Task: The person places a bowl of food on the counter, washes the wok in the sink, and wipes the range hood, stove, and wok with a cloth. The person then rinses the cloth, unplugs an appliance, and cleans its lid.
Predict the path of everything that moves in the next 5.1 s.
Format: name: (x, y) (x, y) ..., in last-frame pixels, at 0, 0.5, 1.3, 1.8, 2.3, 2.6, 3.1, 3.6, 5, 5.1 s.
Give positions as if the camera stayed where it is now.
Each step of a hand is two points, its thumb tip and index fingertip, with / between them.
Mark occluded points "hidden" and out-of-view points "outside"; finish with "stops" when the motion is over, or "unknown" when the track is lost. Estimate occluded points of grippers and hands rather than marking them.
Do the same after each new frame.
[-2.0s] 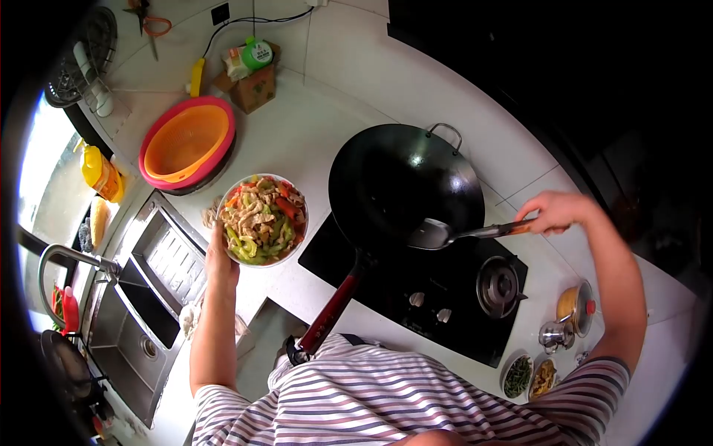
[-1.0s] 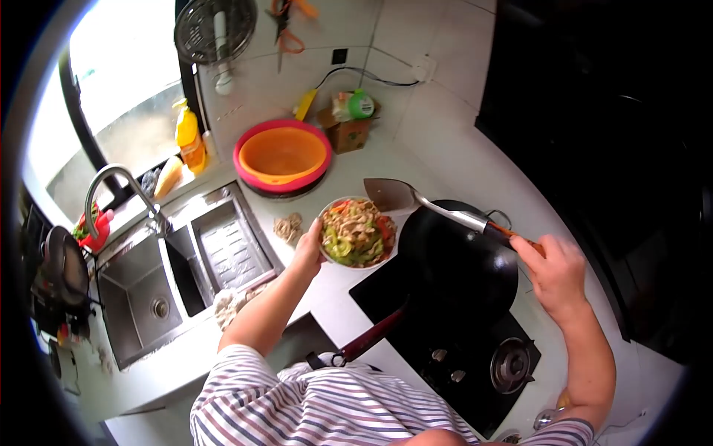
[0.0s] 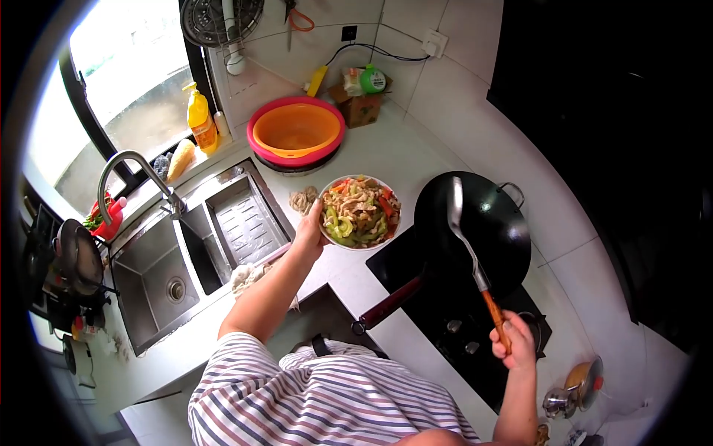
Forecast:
bowl of stir-fried meat and peppers: (359, 212) (326, 230) (189, 303) (229, 315) (374, 421) outside outside outside (558, 431) (558, 431)
metal spatula with wooden handle: (476, 268) (478, 284) (474, 293) stops
left hand: (316, 199)/(332, 206) (283, 227)/(295, 226) (158, 292)/(173, 288) (189, 301)/(209, 296) (353, 405)/(369, 403) (438, 443)/(444, 441) outside (563, 436)/(557, 440) (570, 443)/(573, 434) outside/(568, 444)
right hand: (507, 322)/(500, 313) (491, 319)/(475, 315) (232, 320)/(219, 300) (275, 353)/(288, 331) outside/(423, 439) outside outside outside (569, 443)/(570, 439) outside/(576, 444)

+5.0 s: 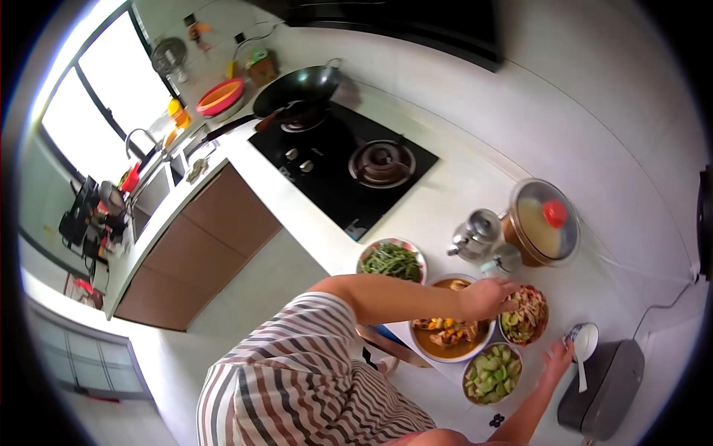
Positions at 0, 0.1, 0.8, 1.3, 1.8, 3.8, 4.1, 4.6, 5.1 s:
beige dishcloth: (197, 169) (197, 169) (197, 169) (202, 168) (254, 142) (328, 182) (287, 170) (242, 145) (319, 148)
left hand: (513, 307)/(516, 287) (458, 302)/(468, 280) (185, 172)/(182, 169) (202, 163)/(201, 162) (241, 145)/(246, 145) (232, 169)/(234, 173) (231, 163)/(234, 167) (223, 139)/(231, 142) (210, 153)/(214, 155)
right hand: (560, 343)/(567, 339) (563, 347)/(571, 342) (253, 248)/(260, 240) (250, 207)/(255, 204) (242, 153)/(247, 140) (319, 193)/(326, 186) (272, 177)/(279, 166) (245, 140)/(250, 139) (315, 142)/(323, 142)

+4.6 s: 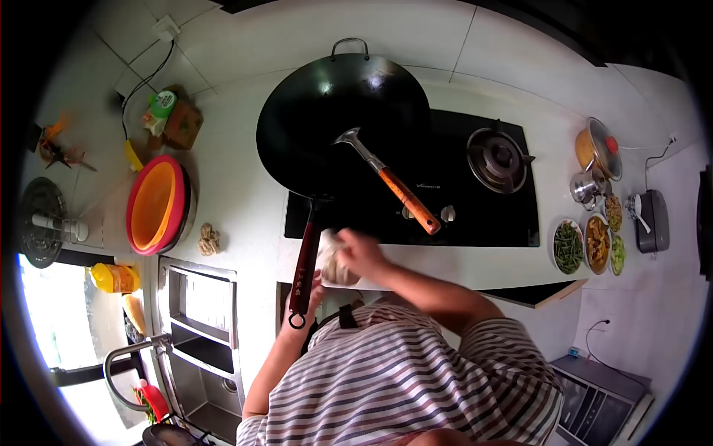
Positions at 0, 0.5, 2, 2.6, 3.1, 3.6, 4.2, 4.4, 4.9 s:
metal spatula with wooden handle: (382, 173) (382, 173) (382, 173) (382, 173) (382, 173) (382, 173) (382, 173) (216, 430) (205, 407)
black wok with dark red handle: (343, 126) (343, 126) (332, 129) (226, 395) outside (206, 423) stops
beige dishcloth: (334, 259) (413, 179) (237, 261) stops
chrome faucet handle: (164, 342) (164, 342) (164, 342) (164, 342) (164, 342) (157, 353) (164, 377) stops
left hand: (309, 281)/(313, 271) (277, 311)/(279, 306) (350, 290)/(345, 292) outside outside outside outside outside outside
right hand: (339, 250)/(341, 239) (402, 173)/(408, 167) (390, 326)/(386, 324) (373, 347)/(370, 345) (191, 377)/(184, 374) (165, 358)/(162, 354) (228, 431)/(236, 422) (234, 432)/(234, 422) (210, 397)/(211, 394)

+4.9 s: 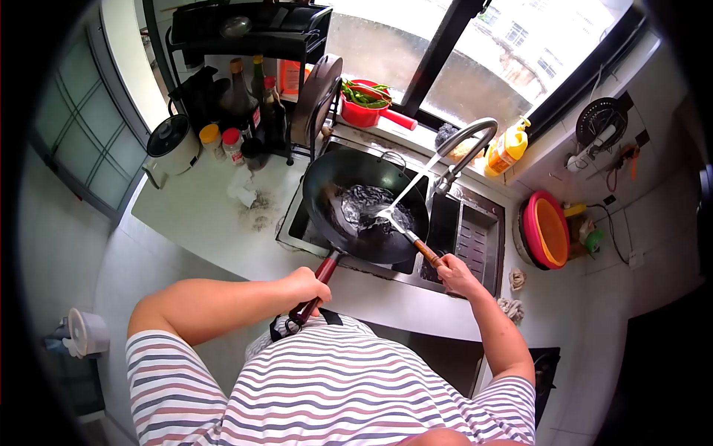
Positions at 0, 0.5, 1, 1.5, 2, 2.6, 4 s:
metal spatula with wooden handle: (410, 236) (411, 232) (409, 203) (428, 218) (428, 224) (424, 219) (384, 180)
right hand: (440, 266)/(439, 268) (439, 263)/(440, 267) (438, 219)/(442, 228) (458, 237)/(458, 243) (459, 244)/(458, 250) (455, 221)/(453, 219) (431, 186)/(430, 183)

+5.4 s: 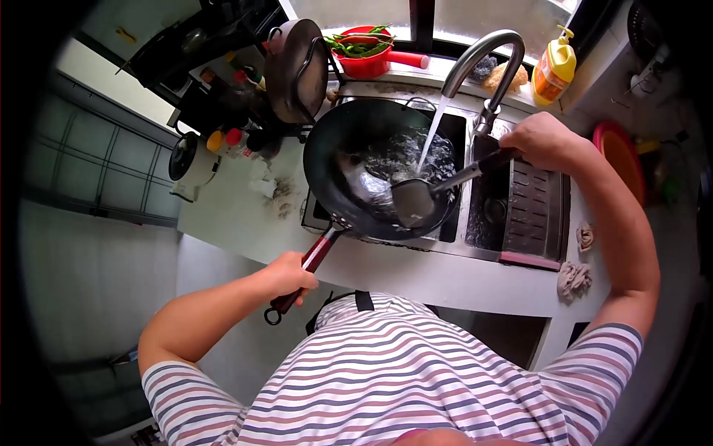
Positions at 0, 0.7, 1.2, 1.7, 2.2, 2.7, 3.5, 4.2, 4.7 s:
metal spatula with wooden handle: (459, 178) (429, 134) (444, 181) (442, 150) (416, 139) (423, 155) (465, 247) (497, 343) (544, 421)
black wok with dark red handle: (381, 169) (383, 170) (379, 172) (385, 171) (408, 159) (422, 153) (336, 192) (331, 368) (563, 401)
left hand: (316, 285)/(308, 278) (326, 287)/(317, 283) (323, 285)/(314, 280) (322, 284)/(313, 278) (264, 241)/(255, 232) (241, 88)/(235, 78) (124, 183)/(132, 176) (250, 408)/(244, 403) (427, 420)/(428, 413)
right hand: (516, 150)/(511, 149) (473, 157)/(459, 145) (506, 169)/(488, 162) (483, 176)/(477, 167) (468, 164)/(462, 155) (451, 200)/(452, 187) (487, 289)/(489, 273) (470, 396)/(482, 373) outside/(535, 441)

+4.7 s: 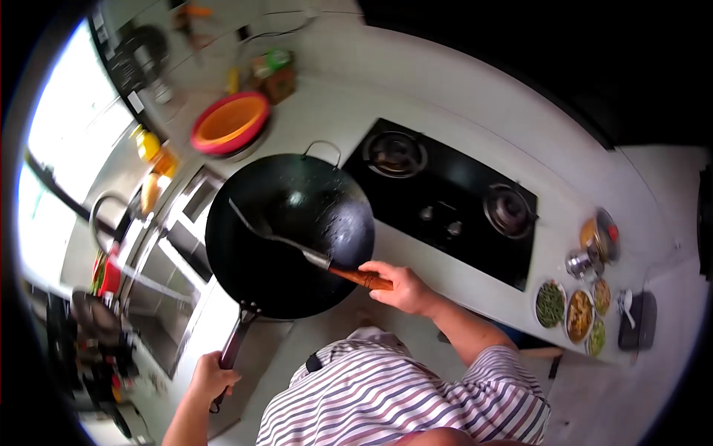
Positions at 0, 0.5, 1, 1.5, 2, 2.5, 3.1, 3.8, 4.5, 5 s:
metal spatula with wooden handle: (315, 259) (508, 189) (528, 224) hidden hidden hidden hidden hidden hidden hidden
black wok with dark red handle: (290, 235) (516, 167) (516, 171) (473, 184) (473, 184) (473, 184) hidden hidden hidden hidden
beige dishcloth: (280, 190) (280, 190) (280, 190) (280, 190) (280, 190) (279, 191) (220, 258) (154, 362) (148, 363) (166, 422)
left hand: (238, 377)/(232, 372) (433, 226)/(424, 223) (484, 225)/(472, 232) (195, 204)/(193, 207) (169, 230)/(168, 229) (154, 220)/(149, 221) (223, 274)/(215, 265) (148, 359)/(144, 362) (161, 372)/(155, 369) (173, 411)/(173, 415)
right hand: (374, 292)/(364, 267) (508, 248)/(510, 230) (526, 245)/(521, 238) (491, 199)/(494, 188) (271, 238)/(269, 228) (270, 201)/(266, 184) (252, 266)/(247, 264) (259, 285)/(259, 283) (257, 290)/(260, 290) (266, 292)/(266, 289)

